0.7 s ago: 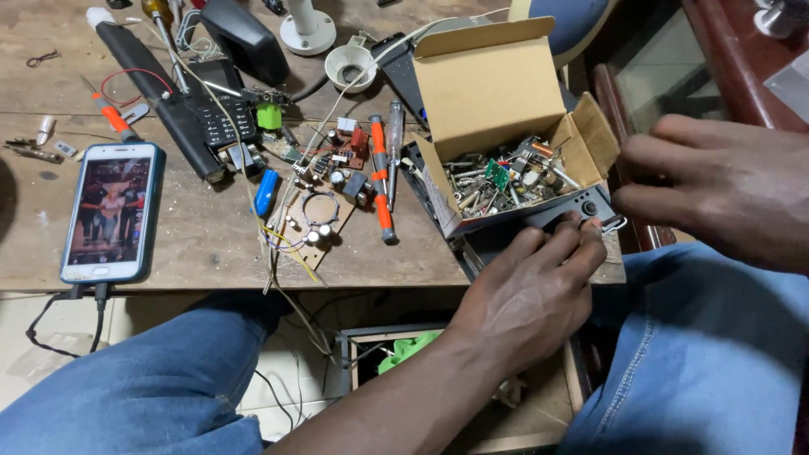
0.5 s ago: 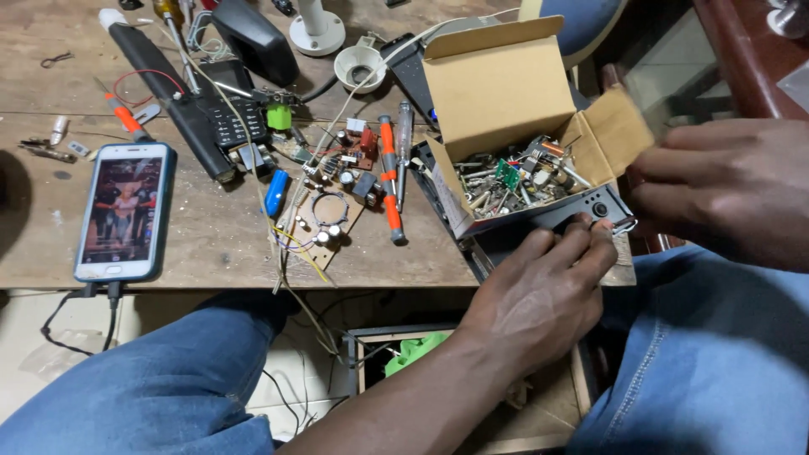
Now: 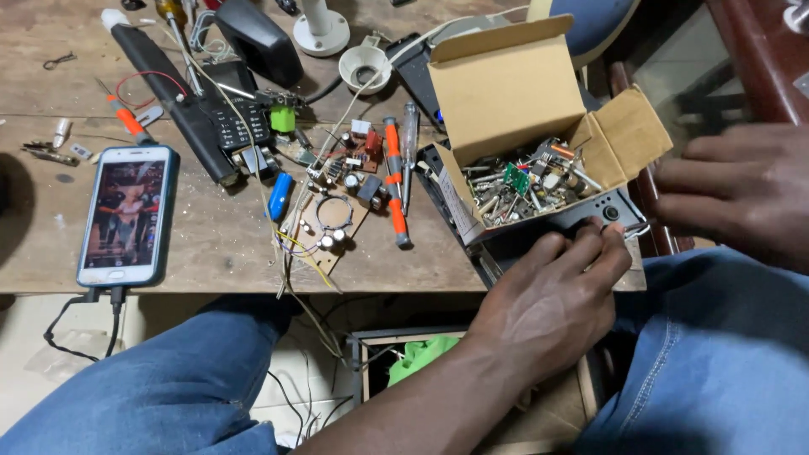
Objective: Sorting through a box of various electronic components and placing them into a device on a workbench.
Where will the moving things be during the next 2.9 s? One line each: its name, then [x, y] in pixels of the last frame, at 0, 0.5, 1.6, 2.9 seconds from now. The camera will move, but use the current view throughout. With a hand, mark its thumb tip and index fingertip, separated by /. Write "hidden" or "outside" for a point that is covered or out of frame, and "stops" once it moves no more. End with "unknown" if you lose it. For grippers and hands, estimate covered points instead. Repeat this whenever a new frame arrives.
open cardboard box of electronic components: [528, 162] [528, 162] [526, 159] [326, 76]
left hand: [599, 287]/[618, 230] [602, 287]/[619, 228] [467, 192]/[419, 149] [186, 117]/[160, 142]
right hand: [662, 227]/[673, 217] [663, 226]/[657, 215] [649, 218]/[663, 208] [646, 234]/[661, 218]

